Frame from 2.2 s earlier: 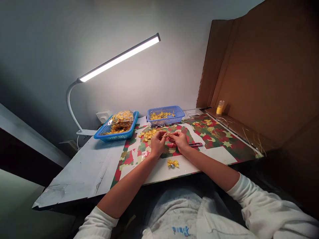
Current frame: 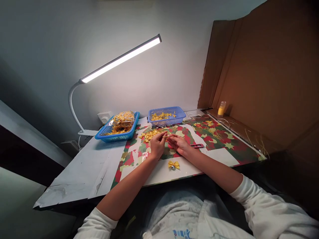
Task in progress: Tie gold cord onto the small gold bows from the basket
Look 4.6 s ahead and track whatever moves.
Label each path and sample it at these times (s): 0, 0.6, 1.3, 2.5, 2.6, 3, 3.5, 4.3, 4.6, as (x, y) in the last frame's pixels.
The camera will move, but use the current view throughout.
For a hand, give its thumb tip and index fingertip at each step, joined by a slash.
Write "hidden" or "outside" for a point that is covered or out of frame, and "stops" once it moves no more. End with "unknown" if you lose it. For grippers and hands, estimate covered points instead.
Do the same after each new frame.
left hand: (167, 134)/(167, 132) (168, 136)/(169, 133) (167, 136)/(168, 133) (167, 137)/(169, 137) stops

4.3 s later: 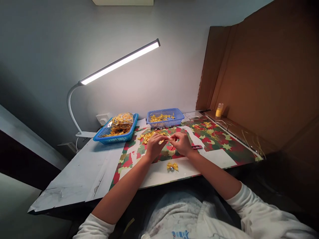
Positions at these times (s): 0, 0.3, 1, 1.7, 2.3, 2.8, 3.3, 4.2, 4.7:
small gold bow with silver bell: (172, 167) (172, 167) (172, 167) (173, 166) (170, 152) (167, 147) (167, 144) stops
left hand: (168, 139)/(169, 140) (168, 139)/(169, 140) (169, 140)/(169, 141) (170, 168)/(169, 160) (171, 155)/(168, 155) (169, 147)/(165, 149) (169, 147)/(165, 147) (168, 142)/(163, 145) (170, 144)/(164, 147)
right hand: (170, 140)/(171, 142) (170, 139)/(170, 140) (171, 140)/(171, 141) (172, 139)/(172, 141) (173, 135)/(174, 139) (170, 146)/(172, 149) (170, 144)/(172, 146) (169, 142)/(172, 144) (168, 142)/(168, 146)

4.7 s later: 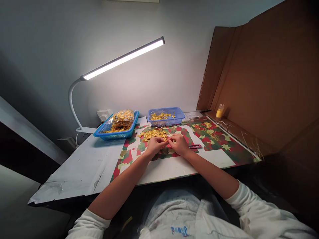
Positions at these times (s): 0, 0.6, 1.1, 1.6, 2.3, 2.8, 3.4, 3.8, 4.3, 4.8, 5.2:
small gold bow with silver bell: (166, 142) (166, 140) (156, 134) (149, 130) (147, 130) (151, 132) (161, 137) stops
thin gold cord: (167, 141) (167, 139) (168, 133) (169, 129) (165, 142) (162, 141) (166, 137) stops
left hand: (170, 143)/(164, 145) (170, 141)/(165, 145) (159, 133)/(155, 135) (152, 130)/(149, 132) (151, 130)/(148, 130) (154, 131)/(151, 133) (165, 136)/(161, 139) stops
right hand: (168, 140)/(168, 144) (168, 138)/(170, 141) (182, 129)/(183, 132) (198, 121)/(199, 124) (178, 155)/(180, 158) (167, 150)/(171, 152) (166, 139)/(167, 138) (169, 138)/(169, 138) (170, 138)/(170, 140) (169, 139)/(165, 137) (172, 135)/(172, 136)

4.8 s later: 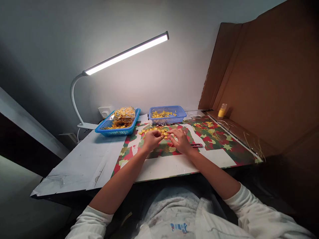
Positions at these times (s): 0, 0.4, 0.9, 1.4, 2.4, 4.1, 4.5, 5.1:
small gold bow with silver bell: (162, 136) (161, 135) (162, 135) (162, 135) (159, 134) (142, 118) (148, 141) (170, 179)
thin gold cord: (166, 135) (168, 134) (166, 136) (166, 136) (161, 143) (225, 129) hidden hidden
left hand: (165, 135)/(161, 139) (165, 135)/(160, 137) (164, 135)/(160, 136) (165, 134)/(161, 136) (164, 133)/(159, 135) (141, 119)/(138, 121) (144, 140)/(143, 141) (171, 182)/(166, 180)
right hand: (170, 137)/(166, 135) (173, 134)/(173, 135) (166, 138)/(167, 137) (166, 135)/(168, 137) (160, 151)/(161, 153) (228, 131)/(227, 130) (207, 121)/(208, 123) (197, 106)/(194, 105)

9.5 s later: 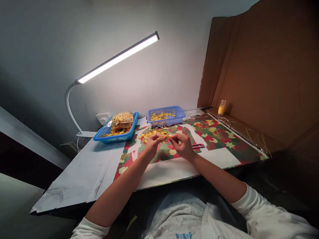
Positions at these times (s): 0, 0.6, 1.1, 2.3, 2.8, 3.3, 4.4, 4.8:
small gold bow with silver bell: (162, 137) (163, 139) (164, 142) (164, 146) (165, 146) (164, 143) stops
thin gold cord: (167, 137) (168, 138) (169, 138) (168, 143) (169, 144) (169, 141) stops
left hand: (166, 139)/(162, 139) (165, 138)/(163, 138) (164, 139)/(162, 139) (167, 144)/(164, 144) (167, 145)/(165, 144) (165, 142)/(164, 141) (166, 141)/(165, 140) (166, 140)/(164, 139)
right hand: (170, 139)/(170, 142) (170, 139)/(170, 142) (172, 138)/(171, 141) (173, 143)/(172, 147) (173, 144)/(171, 148) (173, 142)/(173, 146) stops

